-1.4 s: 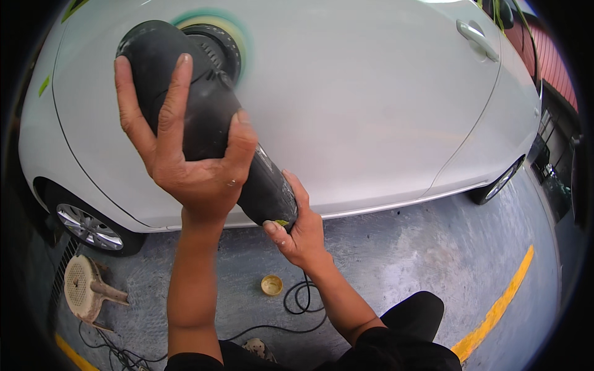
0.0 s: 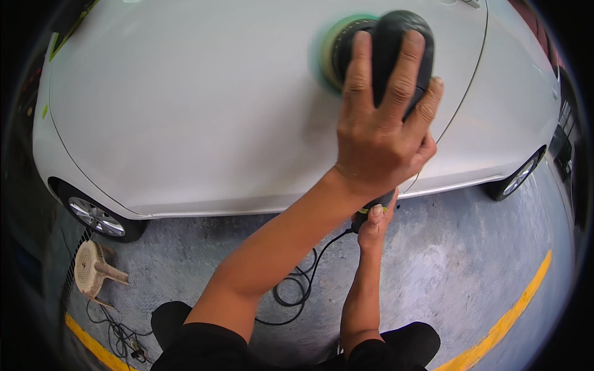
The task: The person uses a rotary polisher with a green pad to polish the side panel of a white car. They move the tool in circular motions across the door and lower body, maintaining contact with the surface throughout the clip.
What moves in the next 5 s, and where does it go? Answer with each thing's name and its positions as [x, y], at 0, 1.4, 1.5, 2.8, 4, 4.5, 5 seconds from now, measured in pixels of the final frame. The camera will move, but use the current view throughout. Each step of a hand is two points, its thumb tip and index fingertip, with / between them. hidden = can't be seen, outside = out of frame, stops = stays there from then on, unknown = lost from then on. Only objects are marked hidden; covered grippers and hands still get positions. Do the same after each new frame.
black rotary polisher with green pad: [382, 93] [290, 90] [297, 92] [323, 107] [325, 145] [316, 123] [418, 107]
left hand: [415, 119]/[431, 85] [328, 99]/[324, 38] [344, 112]/[349, 58] [391, 130]/[395, 94] [374, 158]/[378, 119] [368, 137]/[368, 89] [459, 128]/[471, 112]
right hand: [378, 206]/[384, 173] [324, 206]/[350, 157] [334, 211]/[354, 165] [331, 229]/[351, 179] [342, 250]/[357, 203] [334, 239]/[356, 186] [397, 219]/[392, 186]

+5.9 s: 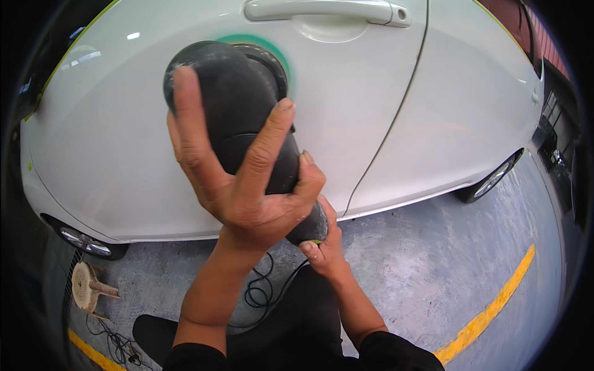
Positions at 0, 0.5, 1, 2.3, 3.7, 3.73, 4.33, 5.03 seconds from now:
black rotary polisher with green pad: [252, 134] [406, 113] [336, 154] [369, 134] [234, 182] [220, 185] [168, 194] [140, 177]
left hand: [288, 153]/[291, 106] [439, 140]/[451, 121] [373, 181]/[389, 158] [400, 166]/[412, 151] [251, 214]/[243, 200] [239, 218]/[228, 202] [172, 217]/[146, 198] [134, 212]/[113, 199]
right hand: [297, 246]/[319, 193] [397, 228]/[390, 193] [346, 253]/[352, 213] [351, 241]/[350, 206] [274, 261]/[289, 216] [266, 261]/[284, 216] [231, 260]/[245, 216] [189, 261]/[211, 219]

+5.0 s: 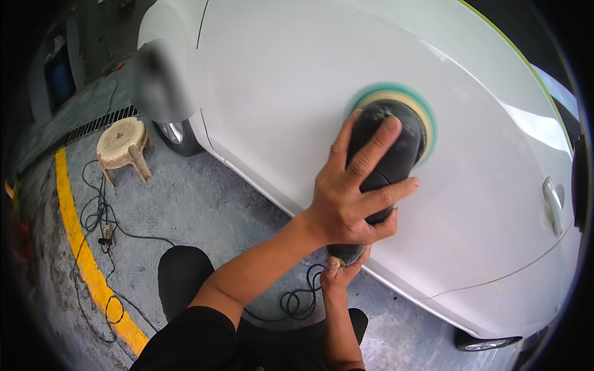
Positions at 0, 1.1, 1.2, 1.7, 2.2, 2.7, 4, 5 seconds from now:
black rotary polisher with green pad: [382, 162] [294, 57] [350, 78] [512, 204] [480, 160] [353, 69] [351, 179] [207, 125]
left hand: [388, 203]/[412, 184] [302, 39]/[312, 3] [391, 55]/[401, 10] [534, 238]/[545, 223] [516, 201]/[525, 179] [364, 74]/[369, 32] [345, 210]/[353, 189] [197, 122]/[189, 102]
right hand: [329, 261]/[368, 238] [272, 185]/[318, 145] [307, 209]/[361, 177] [438, 298]/[460, 279] [400, 268]/[441, 253] [299, 196]/[361, 188] [326, 270]/[359, 252] [235, 198]/[241, 165]

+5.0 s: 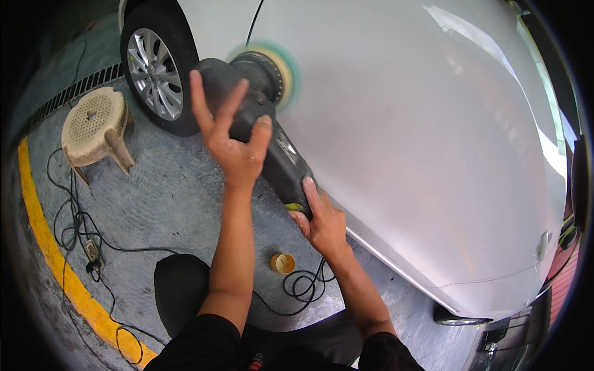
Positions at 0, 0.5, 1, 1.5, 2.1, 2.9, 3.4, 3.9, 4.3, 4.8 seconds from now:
black rotary polisher with green pad: [264, 121] [326, 121] [352, 104] [322, 135] [335, 126] [327, 162] [322, 207] [252, 188] [275, 207] [242, 182]
left hand: [261, 120]/[248, 83] [331, 150]/[319, 99] [370, 114]/[304, 40] [333, 138]/[268, 87] [346, 122]/[272, 68] [328, 183]/[274, 147] [317, 209]/[268, 199] [230, 178]/[217, 179] [256, 198]/[244, 197] [223, 171]/[208, 172]
right hand: [289, 215]/[305, 178] [321, 231]/[351, 206] [361, 234]/[395, 196] [352, 245]/[380, 206] [370, 248]/[399, 203] [352, 250]/[371, 224] [353, 276]/[364, 253] [287, 235]/[280, 214] [311, 255]/[305, 236] [276, 231]/[271, 211]

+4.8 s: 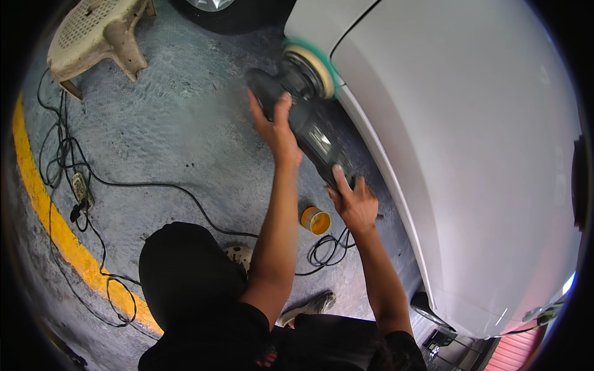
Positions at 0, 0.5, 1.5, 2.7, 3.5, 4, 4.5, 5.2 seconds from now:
black rotary polisher with green pad: [304, 116] [317, 130] [351, 184] [354, 168] [311, 118] [370, 214] [393, 257] [407, 289]
left hand: [286, 96]/[255, 89] [293, 107]/[267, 97] [340, 159]/[336, 151] [339, 151]/[338, 148] [272, 79]/[265, 77] [354, 183]/[353, 180] [385, 238]/[380, 233] [404, 279]/[401, 276]
right hand: [328, 189]/[332, 165] [340, 199]/[344, 174] [379, 236]/[387, 237] [377, 223]/[384, 224] [344, 168]/[353, 169] [391, 257]/[395, 258] [409, 292]/[411, 293] [416, 314]/[419, 314]

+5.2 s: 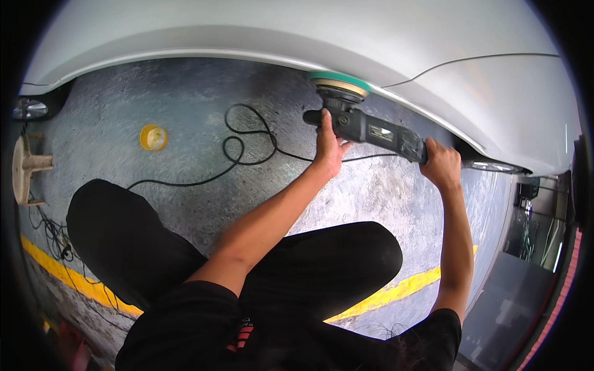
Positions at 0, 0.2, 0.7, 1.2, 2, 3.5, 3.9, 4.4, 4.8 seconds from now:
black rotary polisher with green pad: [360, 123] [371, 129] [277, 84] [151, 68] [97, 76] [79, 80] [68, 75] [65, 68] hidden
left hand: [323, 110]/[337, 115] [343, 120]/[336, 122] [258, 85]/[210, 96] [111, 77]/[103, 98] [68, 88]/[74, 105] [63, 90]/[77, 103] [49, 83]/[59, 102] [49, 70]/[52, 98] unknown
right hand: [427, 155]/[430, 150] [425, 165]/[431, 161] [352, 126]/[360, 118] [232, 88]/[234, 74] [146, 98]/[149, 75] [105, 80]/[104, 64] [96, 75]/[101, 56] [91, 58]/[98, 39] [81, 30]/[88, 23]

